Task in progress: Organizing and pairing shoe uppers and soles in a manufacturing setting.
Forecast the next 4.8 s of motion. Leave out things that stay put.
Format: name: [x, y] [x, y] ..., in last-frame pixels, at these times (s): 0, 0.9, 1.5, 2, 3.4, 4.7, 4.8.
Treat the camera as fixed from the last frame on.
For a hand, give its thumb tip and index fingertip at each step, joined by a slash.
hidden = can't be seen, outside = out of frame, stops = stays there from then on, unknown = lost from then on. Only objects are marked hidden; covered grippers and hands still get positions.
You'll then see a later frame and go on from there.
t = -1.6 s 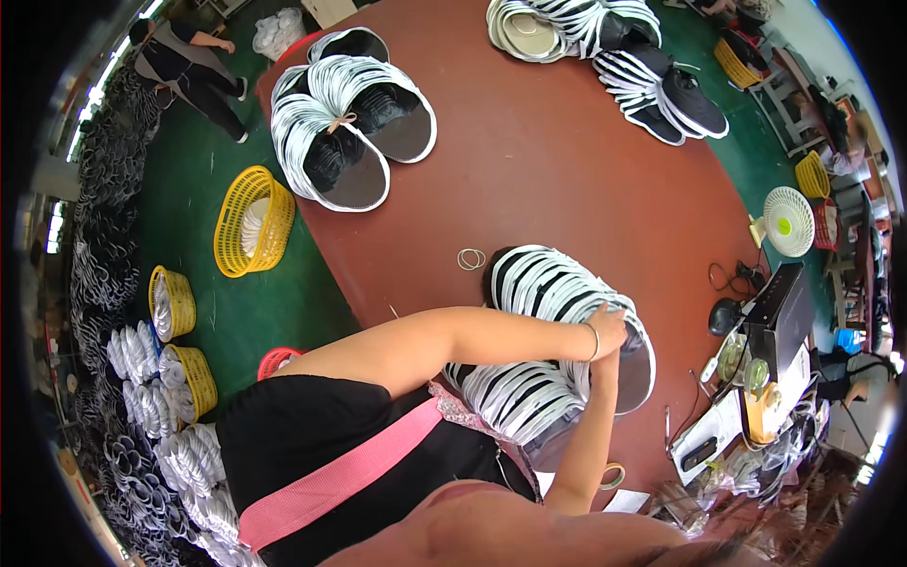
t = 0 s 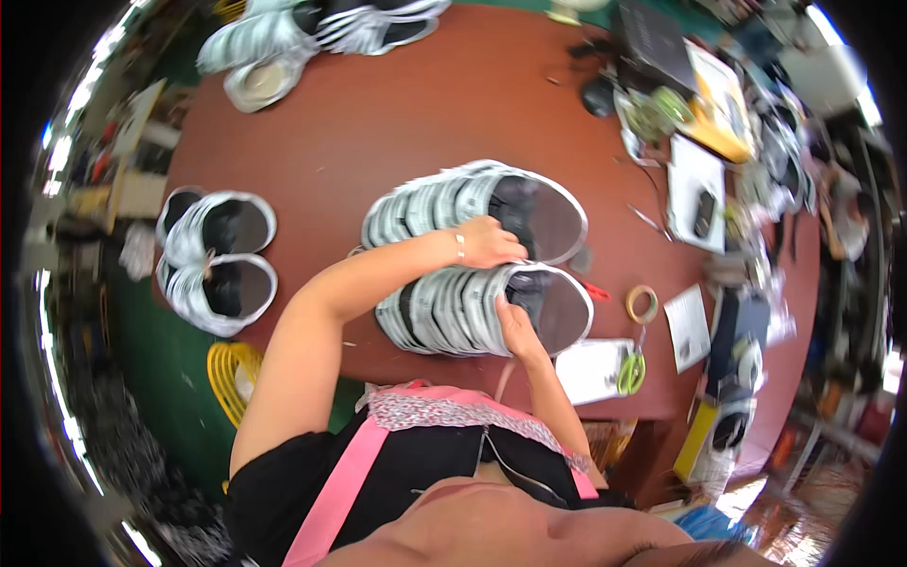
bundle of black shoe uppers with white edges: [475, 258] [493, 263] [495, 261] [496, 264] [496, 283] stops
tan tying strap: [505, 377] [565, 340] [546, 215] [556, 242] [546, 275] [554, 315] [553, 309]
left hand: [518, 261]/[520, 259] [509, 282]/[509, 279] [509, 272]/[514, 270] [504, 268]/[513, 264] [519, 151]/[508, 168] [509, 259]/[541, 252] [504, 261]/[518, 261]
right hand: [502, 298]/[484, 306] [609, 276]/[605, 278] [545, 235]/[556, 229] [530, 271]/[530, 284] [483, 363]/[475, 379] [500, 281]/[500, 277] [503, 283]/[505, 281]

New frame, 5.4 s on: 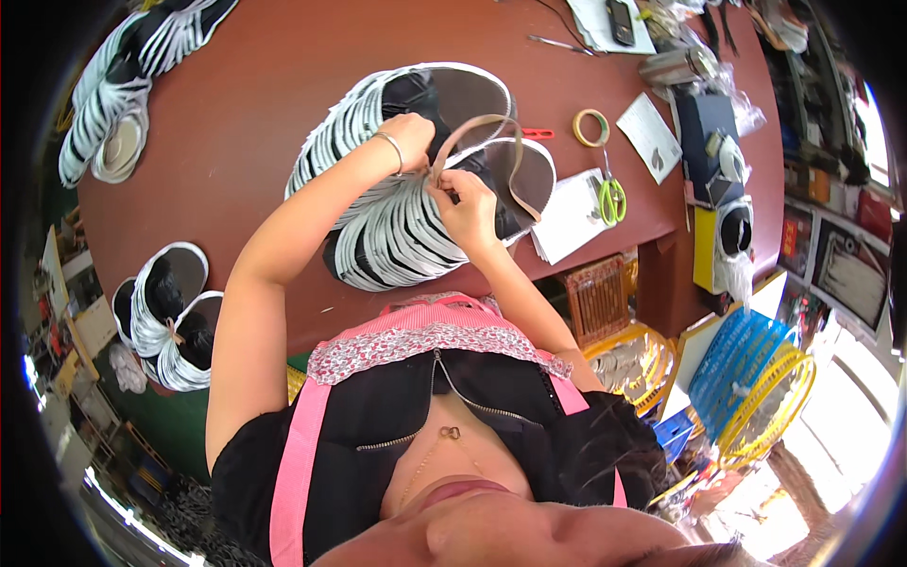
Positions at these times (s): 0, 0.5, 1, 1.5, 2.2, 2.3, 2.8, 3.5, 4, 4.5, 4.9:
bundle of black shoe uppers with white edges: [418, 177] [426, 181] [428, 180] [428, 180] [415, 172] [395, 172] [363, 189] [308, 209] [307, 229] [300, 230] [299, 233]
tan tying strap: [489, 120] [492, 121] [476, 123] [468, 105] [547, 223] stops
green-handled scissors: [611, 191] [604, 183] [621, 182] [500, 215] [631, 169] [622, 177] stops
left hand: [413, 153]/[418, 150] [434, 171]/[420, 162] [444, 115]/[443, 115] [469, 93]/[463, 93] [270, 215]/[285, 218] [277, 229]/[302, 223] [318, 250]/[297, 219] [351, 311]/[350, 299] [279, 271]/[273, 249] [342, 321]/[346, 304] [335, 321]/[335, 313]
right hand: [436, 184]/[443, 173] [599, 198]/[609, 193] [615, 193]/[634, 188] [484, 226]/[486, 186] [601, 156]/[612, 150] [537, 137]/[540, 126] [369, 108]/[370, 107] [417, 210]/[414, 196] [384, 214]/[395, 206] [375, 292]/[375, 287] [371, 261]/[371, 248]

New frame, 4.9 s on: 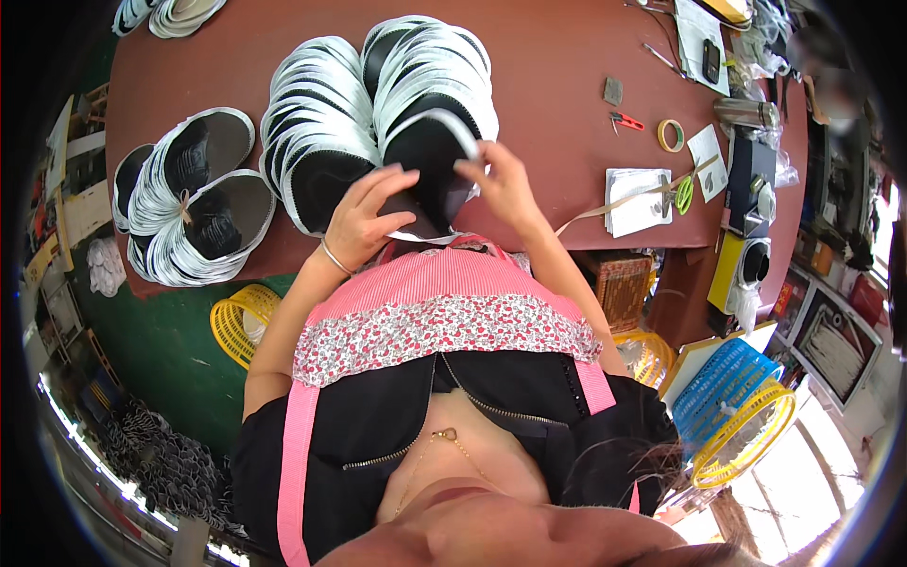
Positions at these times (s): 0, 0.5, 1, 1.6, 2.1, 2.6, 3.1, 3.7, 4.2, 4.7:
left hand: [400, 225]/[407, 214] [407, 236]/[426, 196] [415, 227]/[405, 207] [423, 217]/[422, 186] [426, 215]/[427, 187] [432, 211]/[428, 181] [433, 197]/[430, 167] [436, 192]/[436, 157] [438, 187]/[433, 150] [438, 165]/[436, 126]
right hand: [458, 177]/[462, 165] [472, 137]/[479, 137] [495, 122]/[498, 119] [490, 115]/[498, 111] [483, 104]/[488, 101] [470, 98]/[473, 88] [465, 133]/[458, 128] [469, 121]/[467, 121] [476, 146]/[471, 138] [465, 129]/[462, 124]

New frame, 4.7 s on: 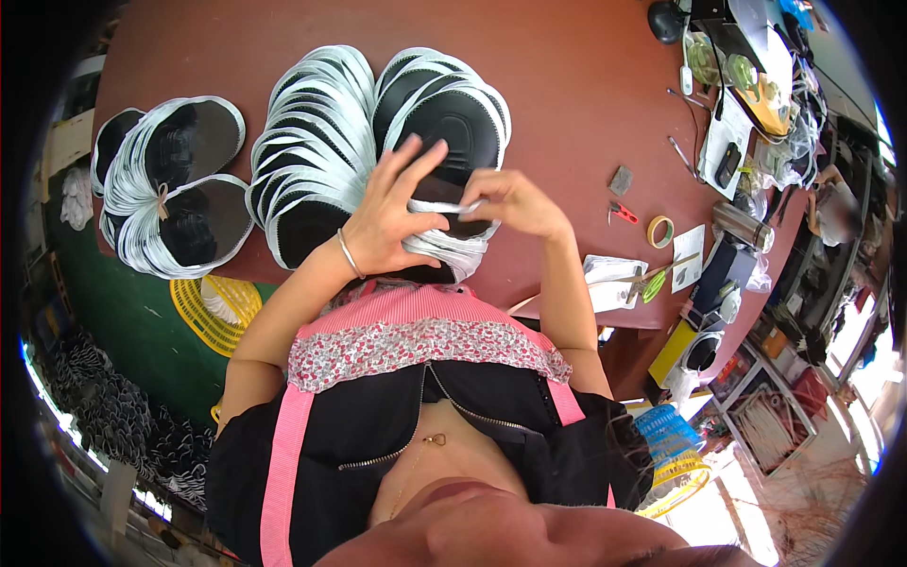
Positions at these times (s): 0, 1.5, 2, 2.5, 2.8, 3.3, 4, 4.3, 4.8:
bundle of black shoe uppers with white edges: [376, 162] [375, 158] [373, 156] [367, 152] [372, 152] [369, 154] [370, 153] [361, 149] [367, 153]
left hand: [434, 245]/[441, 209] [445, 245]/[459, 203] [451, 243]/[467, 189] [450, 235]/[455, 191] [452, 233]/[456, 180] [451, 232]/[455, 177] [450, 230]/[454, 168] [445, 221]/[445, 159] [448, 228]/[449, 159]
right hand: [468, 205]/[466, 196] [489, 109]/[498, 110] [478, 102]/[483, 101] [461, 147]/[457, 140] [461, 90]/[471, 82] [475, 96]/[475, 90] [456, 81]/[459, 82] [458, 134]/[461, 134] [455, 81]/[457, 82]

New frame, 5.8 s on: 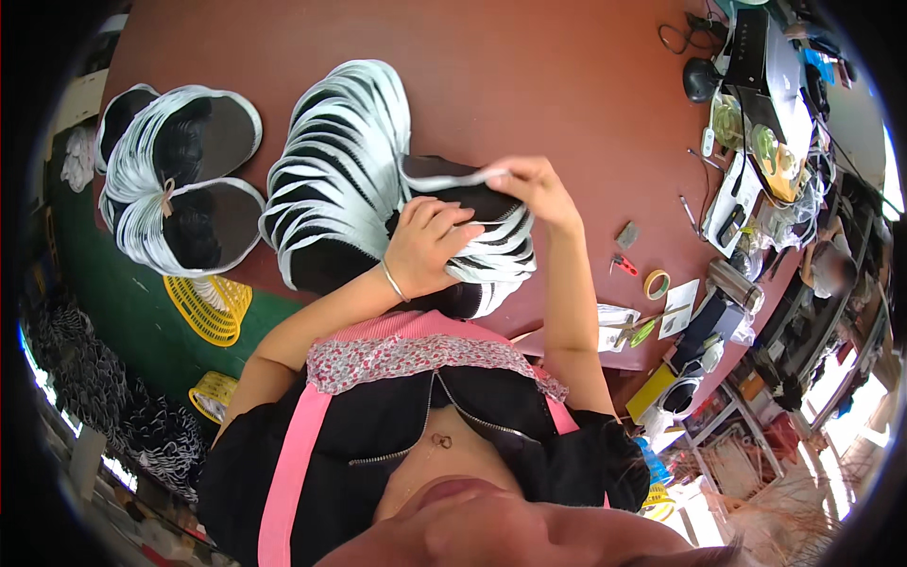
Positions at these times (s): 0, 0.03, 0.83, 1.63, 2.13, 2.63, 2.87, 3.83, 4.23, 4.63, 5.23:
bundle of black shoe uppers with white edges: [394, 198] [393, 201] [408, 214] [398, 231] [404, 218] [406, 210] stops
left hand: [468, 264]/[477, 229] [469, 269]/[479, 234] [312, 233]/[302, 220] [354, 283]/[316, 229] [350, 263]/[326, 227] [323, 240]/[321, 224] [325, 216]/[321, 208] [334, 233]/[333, 219] [309, 211]/[305, 183] [328, 291]/[344, 274] [316, 205]/[331, 200]
right hand: [489, 164]/[483, 164] [491, 181]/[483, 179] [414, 225]/[413, 217] [395, 295]/[386, 284] [380, 269]/[340, 224] [398, 311]/[385, 302] [380, 310]/[372, 299] [374, 299]/[350, 277] [373, 302]/[342, 272] [383, 300]/[361, 267] [373, 295]/[359, 284]

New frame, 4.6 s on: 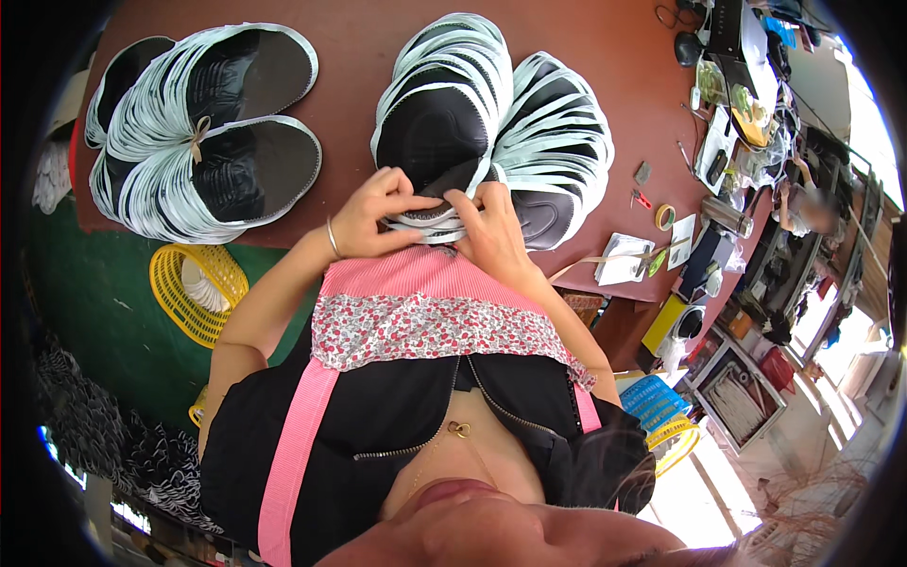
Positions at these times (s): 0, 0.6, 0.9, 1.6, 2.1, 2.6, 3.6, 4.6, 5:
left hand: [410, 221]/[429, 200] [399, 132]/[411, 129] [395, 97]/[389, 84] [399, 181]/[404, 178] [387, 121]/[388, 118] [409, 83]/[400, 71] [410, 165]/[423, 154] [404, 169]/[428, 158] [418, 124]/[430, 112]
right hand: [463, 228]/[448, 192] [457, 221]/[447, 209] [454, 218]/[438, 201] [457, 218]/[449, 176] [459, 208]/[453, 189] [452, 213]/[446, 190] [441, 207]/[441, 163] [491, 69]/[502, 61] [474, 136]/[471, 132]

